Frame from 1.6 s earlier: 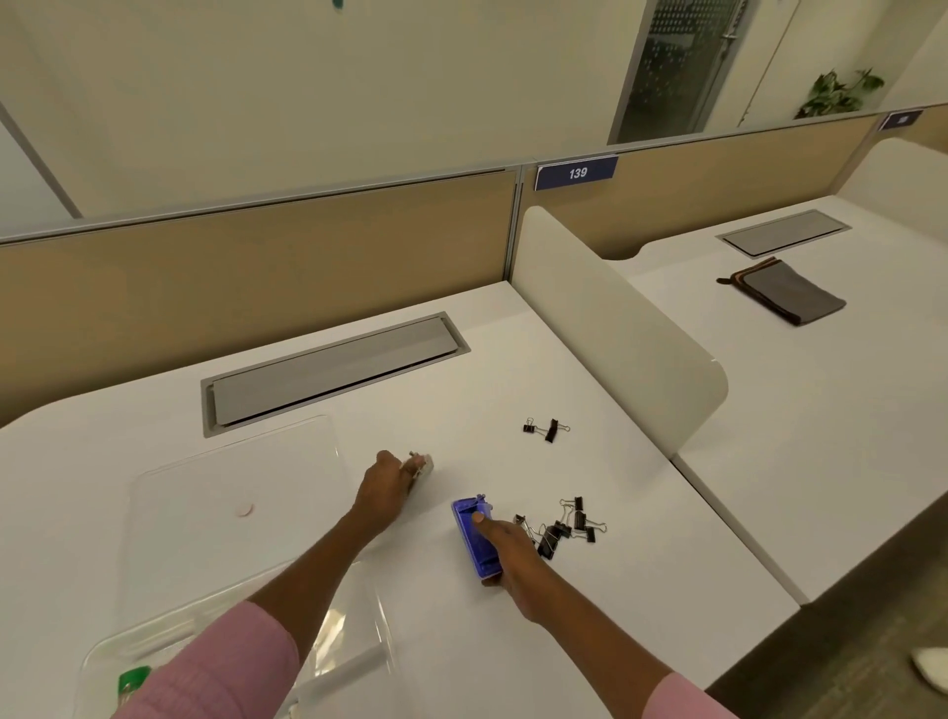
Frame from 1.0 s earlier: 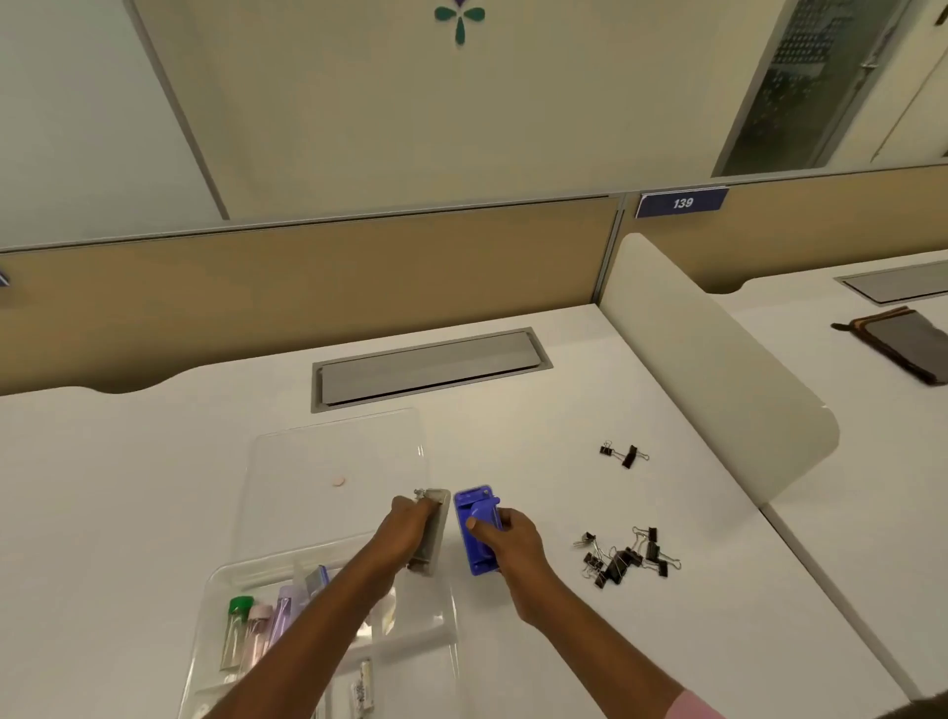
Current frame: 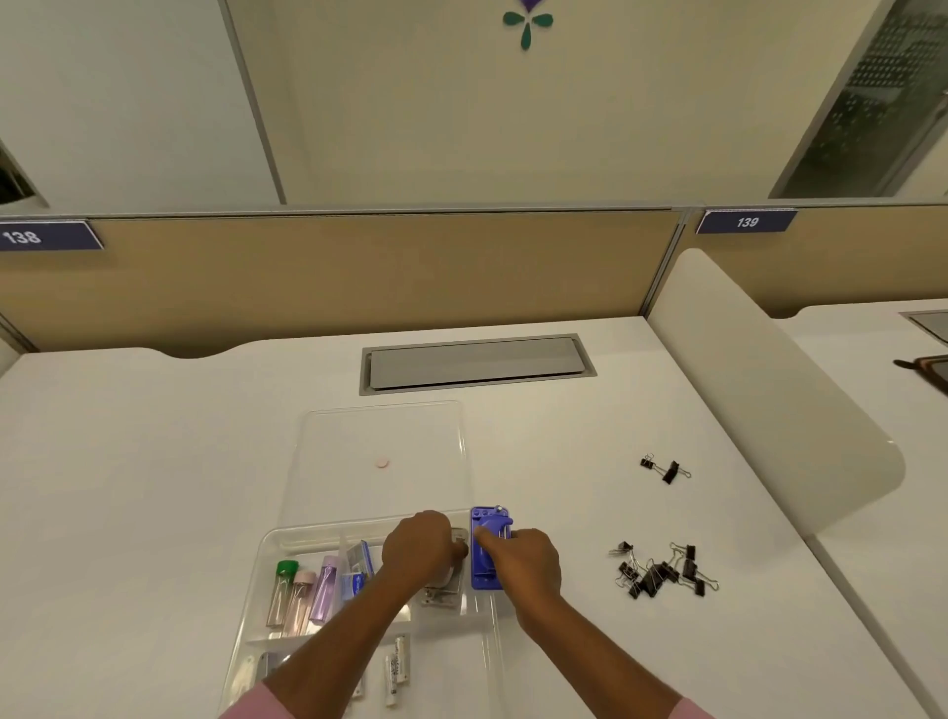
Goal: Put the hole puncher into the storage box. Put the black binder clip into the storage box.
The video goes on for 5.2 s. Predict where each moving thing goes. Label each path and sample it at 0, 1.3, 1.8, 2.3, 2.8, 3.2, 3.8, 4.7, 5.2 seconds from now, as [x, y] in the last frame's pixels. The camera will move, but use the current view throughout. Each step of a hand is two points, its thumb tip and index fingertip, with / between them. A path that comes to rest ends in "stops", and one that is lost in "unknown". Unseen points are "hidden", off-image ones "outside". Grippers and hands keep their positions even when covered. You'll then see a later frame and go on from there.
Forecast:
blue hole puncher: [489, 546] [446, 543] [432, 546] [427, 552] [421, 550] [435, 552] [457, 558] stops
gray hole puncher: [446, 572] [420, 582] [407, 579] [402, 580] [402, 579] [423, 570] stops
left hand: [460, 542]/[440, 544] [421, 550]/[415, 551] [402, 561]/[414, 550] [403, 568]/[395, 556] [387, 531]/[398, 510] [414, 553]/[415, 509] [461, 514]/[457, 482] [640, 567]/[631, 521] [658, 611]/[638, 540]
right hand: [478, 531]/[495, 548] [425, 538]/[451, 546] [417, 542]/[448, 540] [420, 555]/[442, 537] [426, 584]/[426, 545] [428, 613]/[442, 580] [478, 539]/[485, 525] [665, 562]/[686, 552] [674, 584]/[671, 535]

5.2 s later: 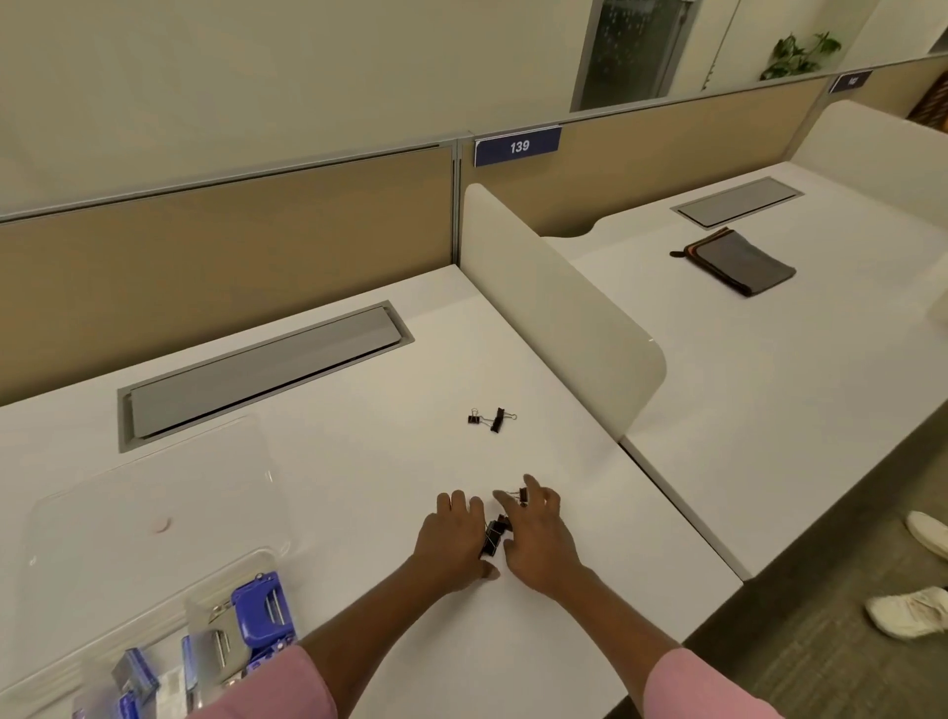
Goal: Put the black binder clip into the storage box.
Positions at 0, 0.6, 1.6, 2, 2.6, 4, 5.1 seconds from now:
bunch of black binder clips: [490, 540] [486, 529] [476, 537] [482, 533] [469, 504] [453, 544] [425, 546]
bunch of black binder clips: [518, 504] [505, 513] [515, 510] [517, 506] [525, 494] [514, 520] [489, 559]
left hand: [499, 568]/[472, 504] [475, 529]/[469, 520] [447, 523]/[464, 509] [504, 541]/[471, 509] [477, 501]/[460, 503] [458, 541]/[441, 541] [430, 524]/[411, 533]
right hand: [510, 535]/[501, 487] [508, 522]/[507, 500] [519, 523]/[522, 513] [515, 515]/[509, 522] [529, 485]/[518, 484] [511, 516]/[522, 521] [477, 551]/[475, 548]

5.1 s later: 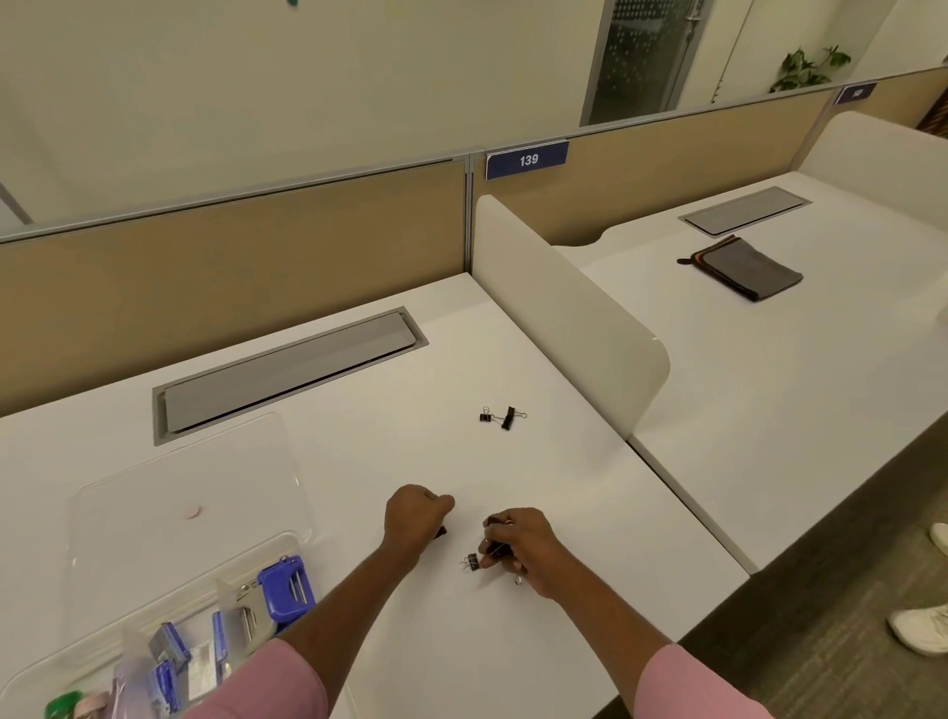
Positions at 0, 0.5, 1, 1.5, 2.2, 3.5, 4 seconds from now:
bunch of black binder clips: [438, 531] [437, 528] [453, 497] hidden hidden [470, 423] [468, 426]
bunch of black binder clips: [499, 544] [489, 534] [508, 493] [524, 459] hidden [528, 413] [511, 408]
small black binder clip: [486, 417] [486, 417] [486, 417] [486, 417] [491, 414] [465, 403] [462, 406]
left hand: [444, 513]/[426, 519] [455, 502]/[437, 513] [463, 473]/[456, 481] [480, 420]/[463, 408] [487, 411]/[476, 411] [480, 404]/[471, 413] [478, 406]/[471, 414]
right hand: [488, 538]/[486, 535] [465, 540]/[487, 546] [467, 544]/[486, 548] [524, 445]/[520, 443] [502, 414]/[524, 425] [519, 416]/[528, 419] [513, 410]/[517, 412]

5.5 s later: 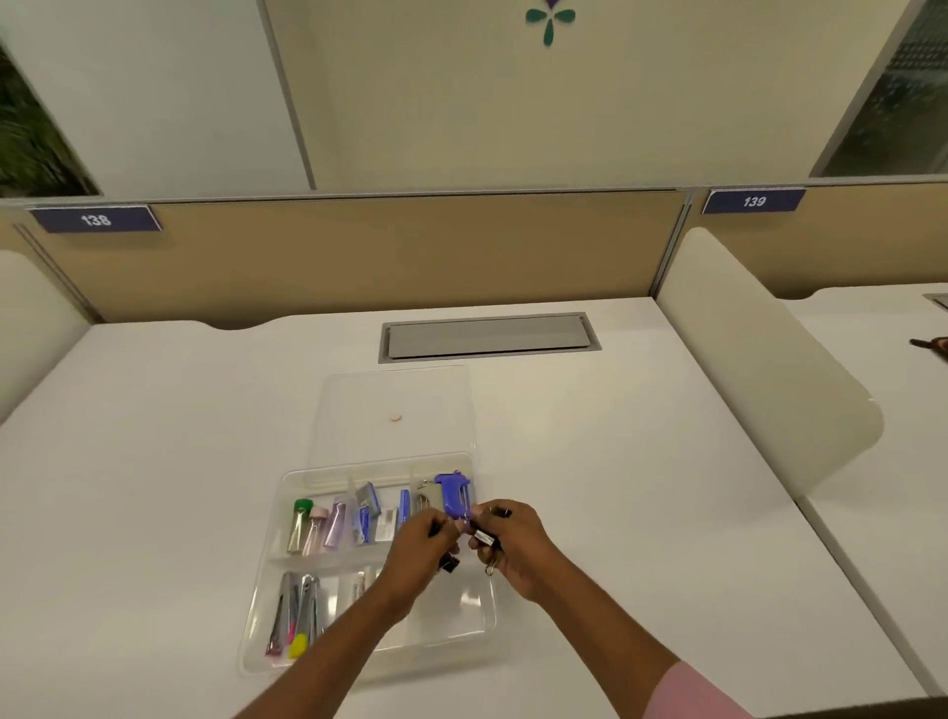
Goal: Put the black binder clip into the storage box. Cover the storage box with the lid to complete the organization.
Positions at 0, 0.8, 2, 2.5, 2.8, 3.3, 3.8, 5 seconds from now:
blue hole puncher: [455, 495] [455, 495] [449, 501] [463, 491] [470, 483] stops
bunch of black binder clips: [446, 557] [451, 574] [469, 562] stops
bunch of black binder clips: [487, 538] [464, 574] [483, 582] stops
clear plastic lid: [394, 418] [394, 418] [394, 418] [394, 418] [394, 418] [394, 418] [398, 407] [406, 441]
left hand: [461, 521]/[454, 539] [443, 551]/[454, 559] [400, 519]/[375, 499] [395, 515]/[359, 486] [401, 471]/[368, 476] [355, 408]/[312, 405] [351, 398]/[316, 406] [311, 444]/[309, 438]
right hand: [473, 514]/[469, 520] [445, 533]/[442, 539] [436, 525]/[444, 509] [452, 520]/[467, 491] [464, 457]/[476, 450] [458, 409]/[476, 407] [439, 388]/[478, 388] [490, 436]/[478, 405]

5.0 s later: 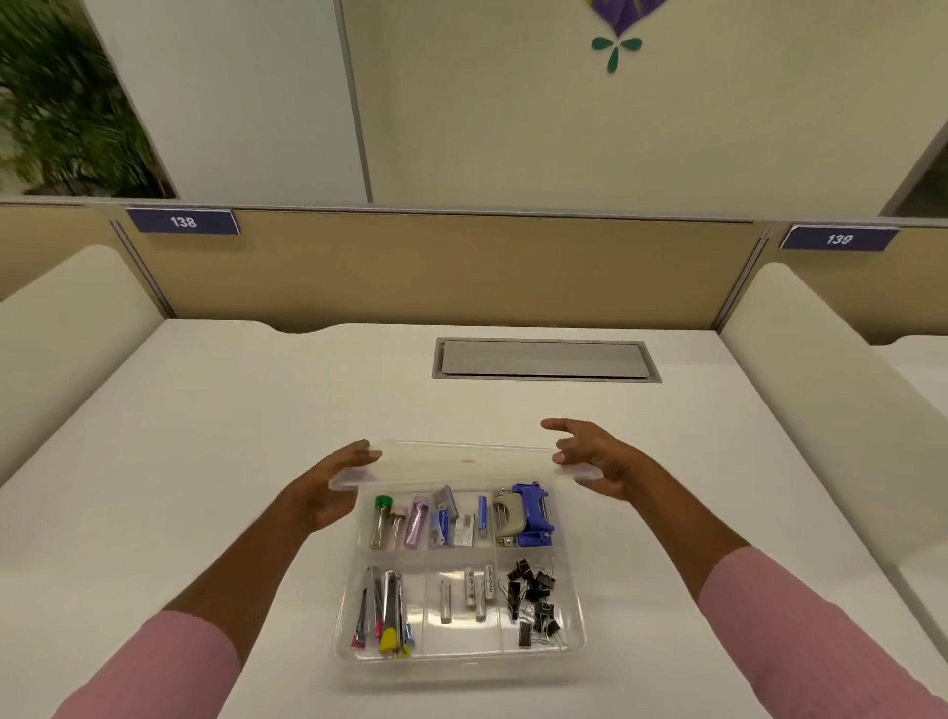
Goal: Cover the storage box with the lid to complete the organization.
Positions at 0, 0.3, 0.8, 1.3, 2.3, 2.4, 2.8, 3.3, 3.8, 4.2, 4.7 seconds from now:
clear plastic lid: [467, 463] [467, 504] [466, 545] [464, 548] [465, 553] [464, 552] [465, 555] [465, 546] [462, 545] [464, 538] [464, 533]
left hand: [374, 458]/[373, 452] [385, 502]/[380, 462] [384, 538]/[374, 504] [377, 538]/[360, 510] [426, 503]/[406, 468] [427, 503]/[407, 467] [428, 503]/[412, 459] [424, 507]/[406, 482] [438, 607]/[405, 542] [441, 595]/[413, 535] [445, 594]/[413, 541]
right hand: [555, 466]/[542, 432] [546, 503]/[560, 464] [529, 534]/[548, 501] [536, 538]/[555, 503] [497, 501]/[515, 458] [497, 501]/[514, 459] [498, 498]/[515, 458] [492, 515]/[516, 475] [489, 604]/[513, 546] [489, 596]/[513, 540] [487, 591]/[511, 534]

